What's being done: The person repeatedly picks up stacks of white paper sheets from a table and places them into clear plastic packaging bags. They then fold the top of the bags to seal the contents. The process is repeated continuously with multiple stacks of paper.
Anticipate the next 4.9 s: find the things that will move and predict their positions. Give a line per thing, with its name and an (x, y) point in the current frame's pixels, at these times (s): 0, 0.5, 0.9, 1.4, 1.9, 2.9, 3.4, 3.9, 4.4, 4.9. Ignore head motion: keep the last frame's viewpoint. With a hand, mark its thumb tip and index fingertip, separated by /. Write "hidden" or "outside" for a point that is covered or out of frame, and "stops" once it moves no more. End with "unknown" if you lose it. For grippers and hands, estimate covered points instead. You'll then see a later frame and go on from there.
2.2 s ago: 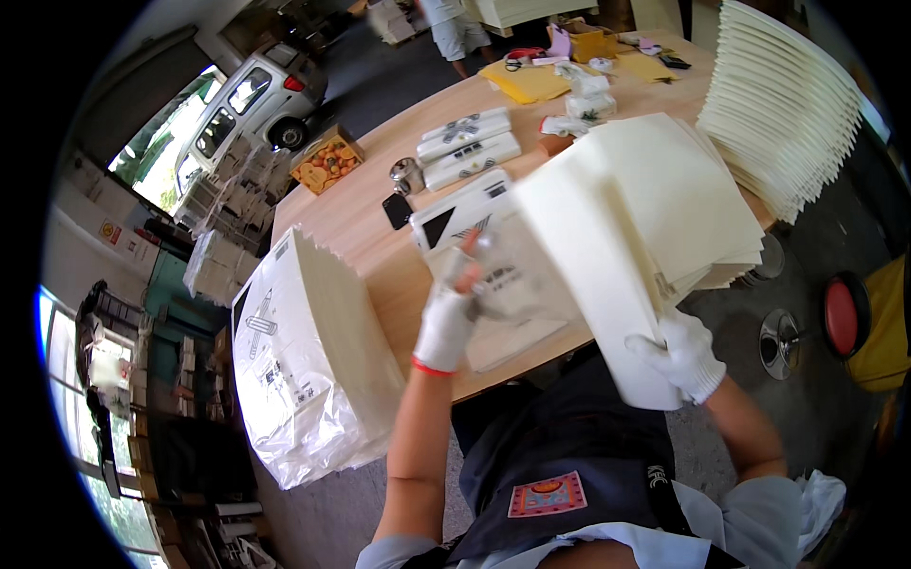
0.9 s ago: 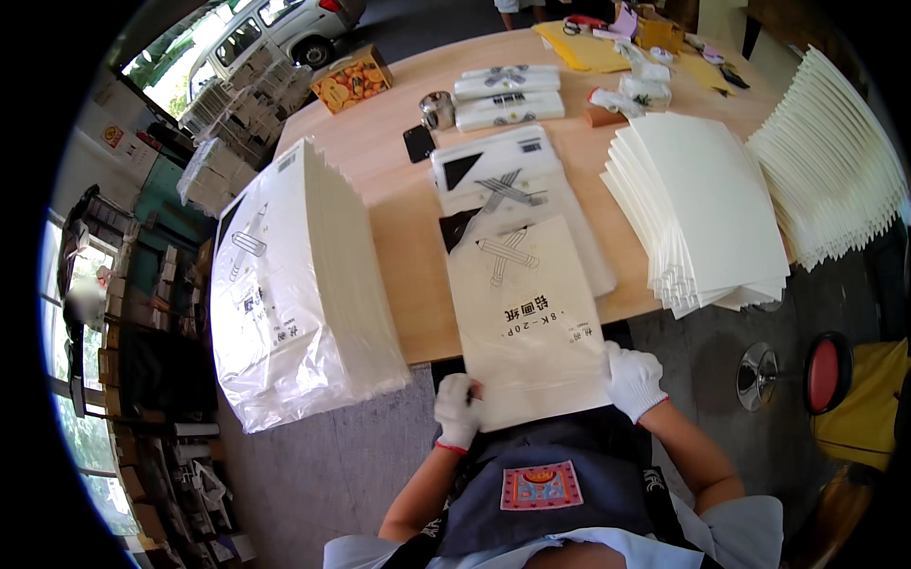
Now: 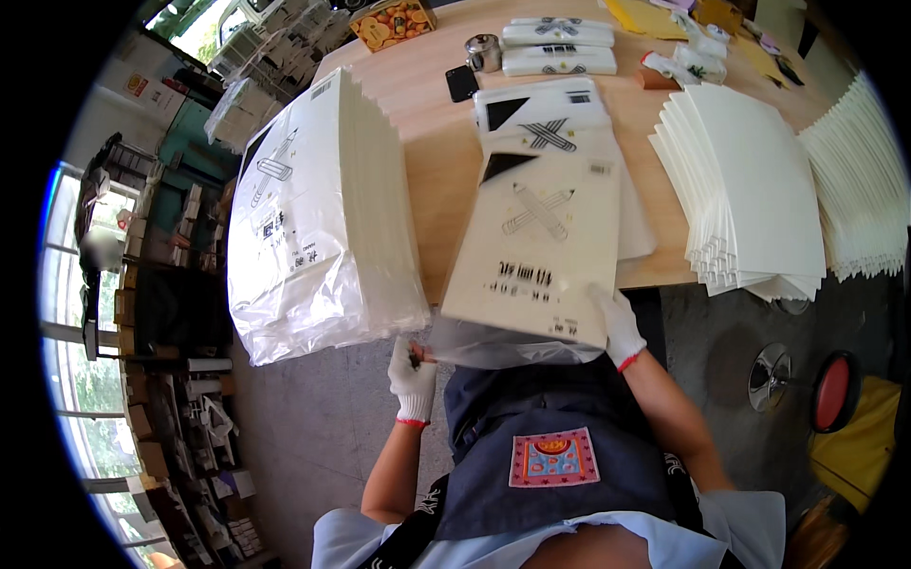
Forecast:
clear printed plastic bag: (534, 249) (538, 241) (554, 239) (328, 180) (274, 201) (272, 192) stops
stack of white paper sheets: (537, 242) (539, 227) (556, 228) (325, 173) (273, 198) stops
clear printed plastic bag: (552, 131) (552, 131) (552, 131) (552, 131) (552, 131) (552, 131) (567, 174) (577, 171) (624, 181) (621, 200)
left hand: (423, 350)/(419, 353) (584, 380)/(580, 383) (467, 327)/(470, 321) (241, 332)/(273, 360) (273, 341)/(274, 329) (361, 325)/(363, 322) (561, 245)/(558, 239) (558, 193)/(555, 200) (641, 254)/(654, 242) (621, 268)/(624, 259)
right hand: (592, 289)/(584, 282) (589, 260)/(586, 255) (628, 357)/(624, 360) (471, 221)/(458, 227) (358, 255)/(387, 253) (466, 341)/(453, 318) (584, 352)/(582, 342) (579, 200)/(569, 211) (598, 224)/(596, 226) (637, 299)/(643, 278)

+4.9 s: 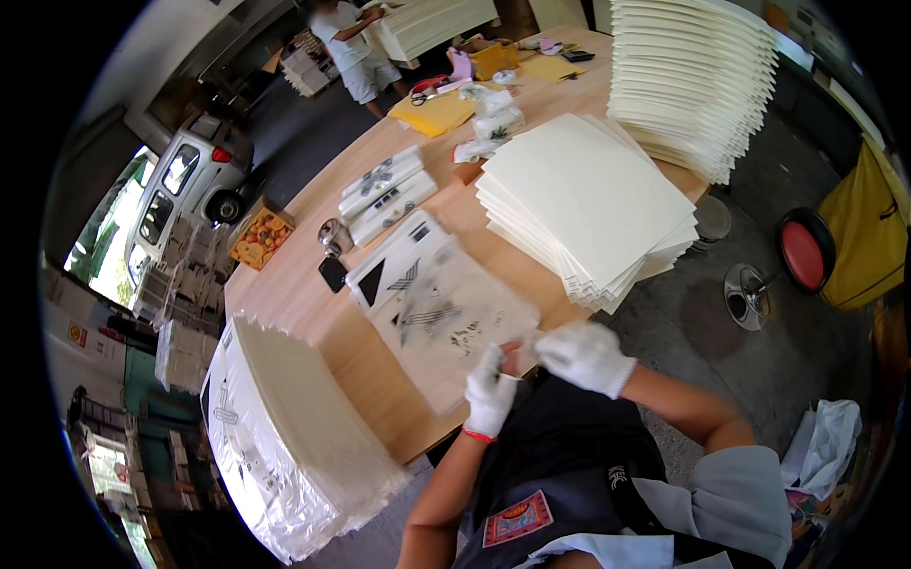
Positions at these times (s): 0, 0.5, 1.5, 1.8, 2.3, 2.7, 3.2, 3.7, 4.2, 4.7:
clear printed plastic bag: (455, 324) (474, 323) (378, 352) (415, 341) (435, 386) (450, 409) (430, 391) (454, 382) (324, 427) (222, 447)
stack of white paper sheets: (591, 199) (599, 214) (524, 360) (464, 342) (462, 390) (469, 409) (438, 380) (451, 370) (330, 415) (224, 445)
left hand: (515, 355)/(516, 346) (545, 297)/(558, 288) (466, 374)/(447, 335) (538, 392)/(553, 360) (529, 432)/(529, 421) (490, 500)/(488, 505) (462, 470)/(455, 477) (460, 509)/(458, 510) (373, 501)/(365, 502) (301, 534)/(303, 527)
right hand: (548, 366)/(542, 347) (599, 306)/(594, 291) (578, 372)/(583, 358) (502, 373)/(485, 356) (551, 367)/(545, 346) (602, 430)/(611, 424) (591, 426)/(603, 427) (534, 365)/(530, 376) (464, 394)/(456, 394) (315, 457)/(335, 429)

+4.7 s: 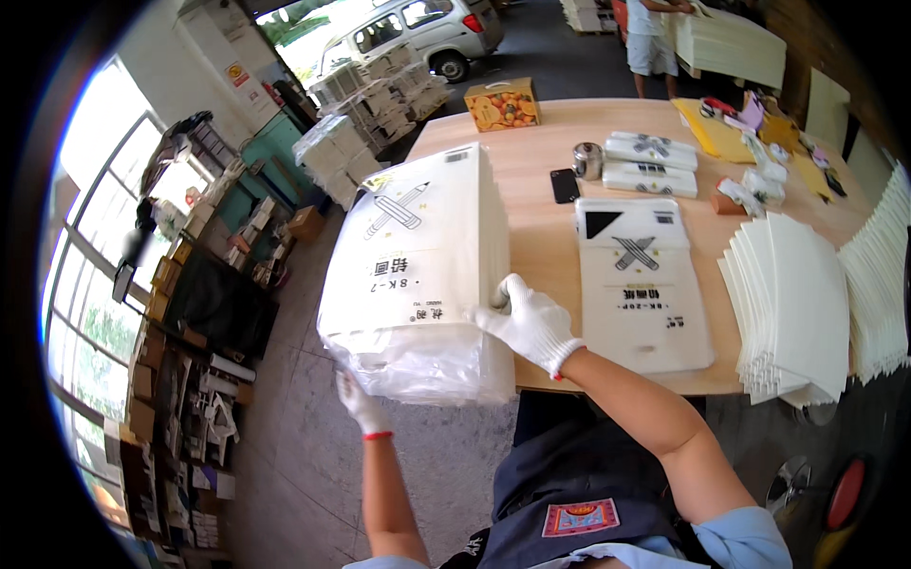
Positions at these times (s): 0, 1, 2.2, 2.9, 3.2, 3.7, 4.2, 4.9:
clear printed plastic bag: (641, 284) (692, 292) (746, 326) (739, 299) (737, 324) (691, 303) (692, 313) (641, 381)
stack of white paper sheets: (807, 302) (807, 302) (808, 306) (741, 358) (757, 357) (693, 397) (677, 333) (630, 393)
left hand: (348, 370)/(353, 364) (634, 319)/(629, 326) (707, 364)/(712, 355) (701, 373)/(707, 355) (714, 395)/(731, 346) (659, 416)/(681, 387) (703, 414)/(735, 398) (554, 459)/(546, 463)
right hand: (474, 323)/(509, 314) (653, 337)/(650, 341) (766, 362)/(778, 350) (764, 406)/(757, 392) (751, 397)/(750, 395) (704, 406)/(709, 407) (650, 365)/(659, 343) (675, 480)/(685, 482)

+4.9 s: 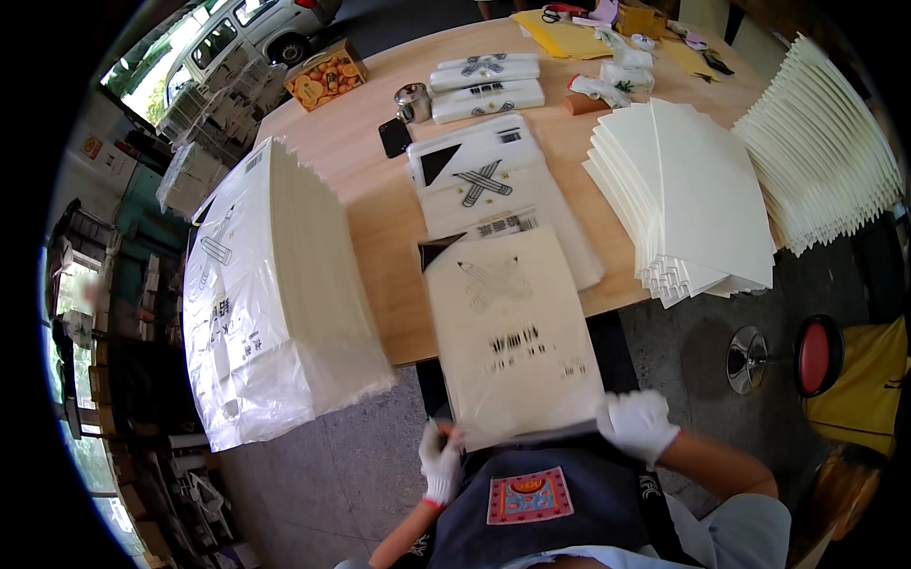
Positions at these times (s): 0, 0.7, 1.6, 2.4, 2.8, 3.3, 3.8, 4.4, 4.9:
clear printed plastic bag: (510, 330) (501, 308) (365, 296) (215, 280) stops
stack of white paper sheets: (512, 339) (501, 298) (366, 287) (215, 280) stops
clear printed plastic bag: (501, 202) (501, 202) (501, 202) (501, 202) (504, 219) (526, 220) (542, 227) (568, 268) (553, 259)
left hand: (463, 428)/(456, 433) (438, 412)/(430, 416) (328, 402)/(320, 399) (445, 369)/(444, 368) (514, 281)/(510, 282) (498, 269)/(504, 269) (470, 200)/(468, 181) (584, 319)/(594, 304) (615, 265)/(619, 252)
right hand: (600, 413)/(613, 410) (569, 346)/(557, 347) (483, 327)/(467, 321) (473, 359)/(480, 373) (553, 361)/(548, 373) (530, 313)/(522, 324) (567, 279)/(574, 292) (547, 297)/(545, 287) (667, 253)/(676, 242)

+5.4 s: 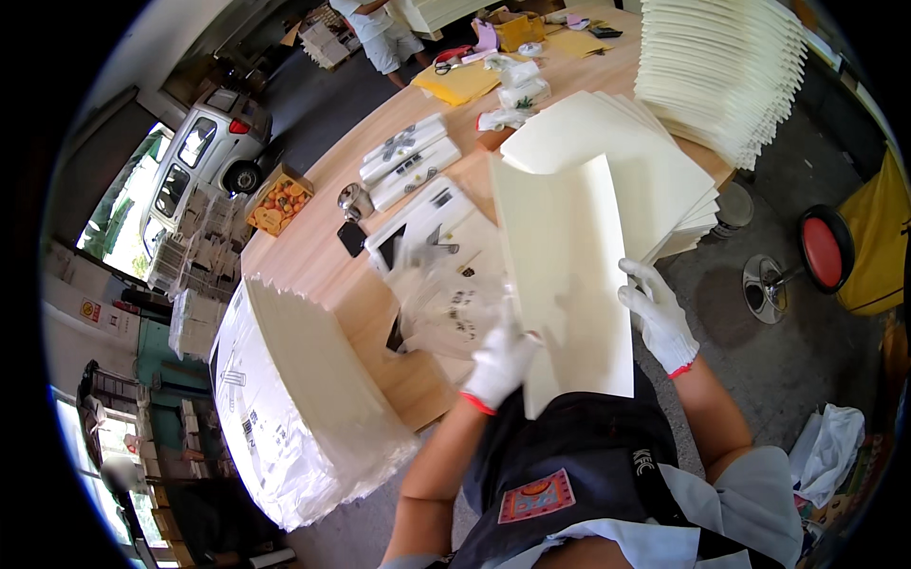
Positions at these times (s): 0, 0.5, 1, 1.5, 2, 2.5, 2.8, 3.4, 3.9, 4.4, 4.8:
clear printed plastic bag: (448, 306) (468, 328) (425, 328) (400, 335) (429, 294) (441, 290) (437, 318) (491, 375) (470, 370) (454, 334) (484, 335)
stack of white paper sheets: (567, 284) (580, 253) (560, 278) (524, 344) (476, 311) (482, 293) (486, 340) (499, 377) (471, 363) (453, 326) (482, 323)
left hand: (531, 331)/(518, 303) (595, 343)/(563, 306) (486, 307)/(478, 281) (498, 394)/(498, 372) (518, 336)/(528, 319) (556, 333)/(570, 311) (504, 347)/(508, 334) (493, 471)/(486, 477) (438, 454)/(434, 468) (523, 402)/(531, 400) (440, 429)/(443, 430)
right hand: (625, 291)/(622, 274) (579, 315)/(583, 295) (593, 309)/(602, 303) (537, 338)/(543, 335) (507, 345)/(513, 331) (511, 339)/(502, 321) (525, 363)/(518, 349) (606, 415)/(619, 408) (545, 367)/(535, 367) (512, 338)/(513, 334) (590, 394)/(589, 396)

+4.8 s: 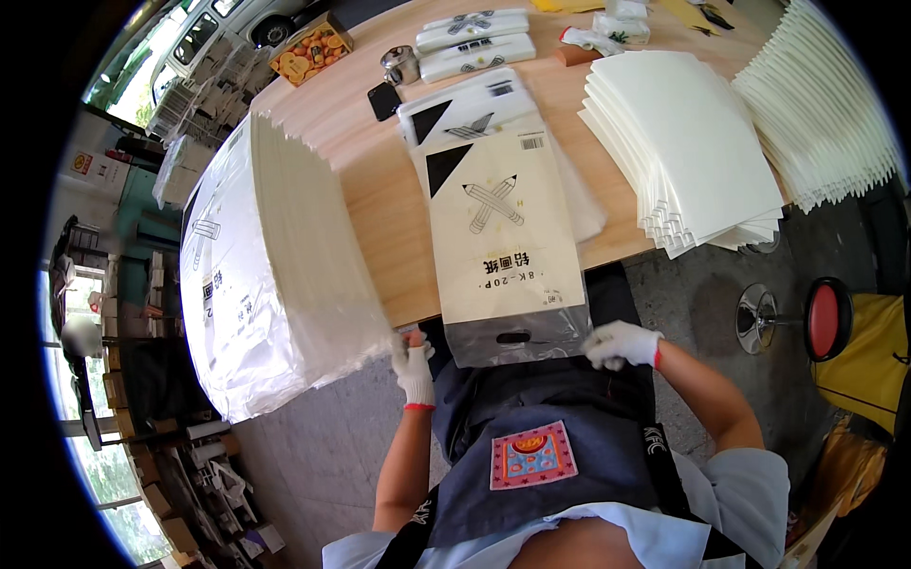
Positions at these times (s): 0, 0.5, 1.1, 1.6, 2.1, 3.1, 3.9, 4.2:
clear printed plastic bag: (505, 245) (376, 236) (204, 252) stops
stack of white paper sheets: (505, 230) (373, 229) (204, 252) stops
clear printed plastic bag: (477, 125) (477, 125) (477, 125) (486, 175) (538, 159) (678, 189) (650, 186) (614, 157)
stack of white paper sheets: (688, 142) (688, 142) (688, 142) (688, 142) (688, 142) (674, 134) (657, 187) (600, 227)
left hand: (423, 331)/(425, 334) (350, 353)/(336, 355) (277, 381)/(276, 370) (522, 239)/(514, 237) (499, 190)/(499, 189) (573, 246)/(578, 241) (616, 199)/(624, 205) (539, 236)/(542, 225)
right hand: (590, 344)/(585, 346) (481, 267)/(466, 271) (365, 322)/(386, 312) (533, 338)/(539, 342) (519, 207)/(515, 214) (641, 244)/(655, 229) (641, 295)/(649, 273) (677, 271)/(666, 256)

